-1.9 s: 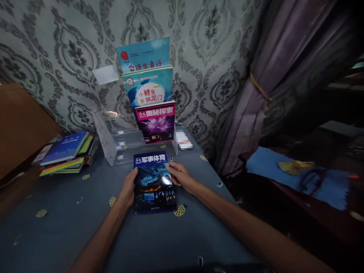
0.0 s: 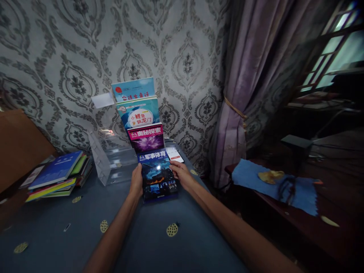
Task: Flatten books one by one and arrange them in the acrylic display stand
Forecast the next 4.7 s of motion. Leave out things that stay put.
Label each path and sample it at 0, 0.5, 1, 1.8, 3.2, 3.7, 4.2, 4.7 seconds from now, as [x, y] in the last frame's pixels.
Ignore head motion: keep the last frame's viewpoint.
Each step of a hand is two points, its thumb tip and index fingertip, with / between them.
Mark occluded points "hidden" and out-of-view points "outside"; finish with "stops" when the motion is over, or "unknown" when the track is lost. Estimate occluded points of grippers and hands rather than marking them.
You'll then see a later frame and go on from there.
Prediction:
dark blue book with tank cover: [157, 174] [154, 165] [150, 151] [148, 129] [148, 140] stops
left hand: [143, 161]/[147, 164] [140, 153]/[145, 156] [136, 140]/[141, 143] [133, 123]/[134, 128] [136, 142]/[132, 140] stops
right hand: [168, 166]/[168, 163] [165, 156]/[165, 154] [161, 144]/[161, 142] [162, 126]/[159, 120] [162, 136]/[159, 133] [163, 136]/[158, 136] [163, 135]/[158, 136] [164, 135]/[160, 132]

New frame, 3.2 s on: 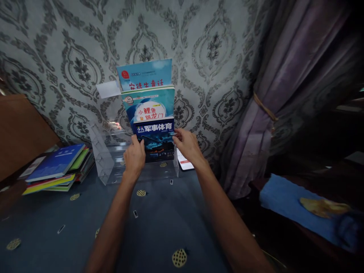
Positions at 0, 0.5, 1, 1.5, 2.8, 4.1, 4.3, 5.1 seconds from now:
royal blue booklet with white title: [56, 162] [56, 162] [56, 162] [56, 162] [56, 162] [53, 171] [61, 202] [100, 216]
left hand: [142, 141]/[137, 138] [142, 142]/[139, 140] [141, 142]/[139, 139] [140, 142]/[137, 138] [112, 140]/[114, 135] [56, 186]/[63, 180] [80, 201]/[85, 189] [103, 216]/[100, 201]
right hand: [173, 137]/[169, 132] [174, 136]/[169, 136] [175, 136]/[169, 136] [176, 136]/[171, 131] [168, 125]/[172, 113] [145, 225]/[137, 219] [145, 223]/[137, 219] [141, 226]/[133, 223]

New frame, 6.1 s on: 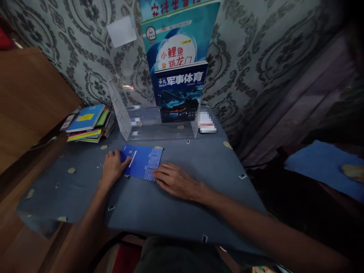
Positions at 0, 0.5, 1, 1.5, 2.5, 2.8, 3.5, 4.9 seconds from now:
royal blue booklet with white title: [141, 162] [154, 164] [175, 184] [174, 175] [173, 171] [173, 171] [173, 172] [178, 173]
left hand: [130, 156]/[121, 153] [142, 162]/[136, 155] [151, 169]/[153, 161] [151, 164]/[153, 157] [148, 162]/[152, 154] [148, 162]/[152, 154] [147, 162]/[153, 154] [164, 163]/[171, 155]
right hand: [156, 180]/[151, 179] [155, 181]/[151, 177] [154, 194]/[154, 176] [164, 195]/[152, 186] [159, 175]/[153, 165] [161, 175]/[161, 159] [179, 173]/[182, 158] [196, 162]/[190, 152]

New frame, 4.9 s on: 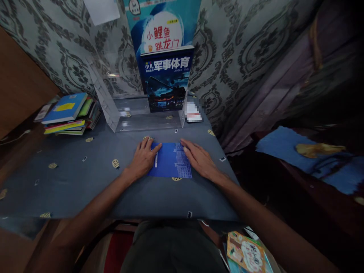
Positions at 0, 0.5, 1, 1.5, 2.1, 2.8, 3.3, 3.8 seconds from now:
left hand: [153, 152]/[160, 144] [179, 167]/[187, 159] [181, 183]/[191, 177] [152, 184]/[162, 175] [134, 181]/[142, 170] [134, 151]/[141, 141] stops
right hand: [184, 148]/[178, 140] [185, 147]/[178, 139] [183, 148]/[178, 140] [182, 149]/[178, 142] [160, 155]/[157, 153] [145, 150]/[140, 147] [141, 166]/[137, 164] [143, 178]/[135, 175]

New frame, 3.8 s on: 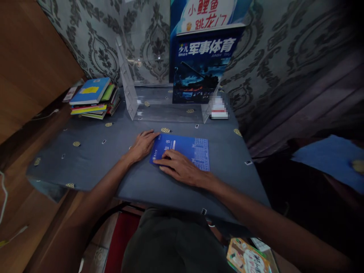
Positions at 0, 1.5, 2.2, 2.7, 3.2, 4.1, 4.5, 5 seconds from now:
royal blue booklet with white title: [180, 152] [172, 146] [177, 132] [182, 124] [191, 110] [198, 47] [201, 44] [206, 53]
left hand: [154, 140]/[160, 134] [151, 135]/[148, 126] [165, 146]/[165, 148] [170, 133]/[166, 135] [178, 118]/[172, 121] [181, 67]/[175, 72] [179, 66]/[177, 71] [179, 71]/[177, 79]
right hand: [160, 168]/[151, 164] [182, 138]/[187, 141] [192, 129]/[195, 136] [199, 125]/[194, 128] [209, 111]/[204, 115] [223, 52]/[216, 56] [227, 50]/[218, 54] [229, 60]/[220, 66]

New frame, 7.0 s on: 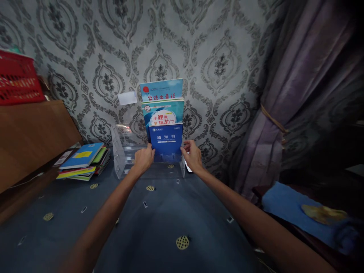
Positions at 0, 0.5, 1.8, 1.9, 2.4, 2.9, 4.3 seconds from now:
light blue book with yellow label: [82, 155] [82, 155] [82, 155] [82, 155] [82, 155] [82, 155] [85, 162]
left hand: [154, 150]/[150, 149] [154, 148]/[150, 147] [153, 149]/[150, 148] [154, 149]/[149, 147] [151, 152]/[148, 148] [138, 168]/[138, 162] [88, 176]/[92, 162]
right hand: [181, 148]/[181, 143] [182, 145]/[180, 140] [192, 149]/[187, 143] [193, 153]/[188, 147] [185, 169]/[181, 164] [170, 190]/[165, 190] [169, 191]/[164, 191]

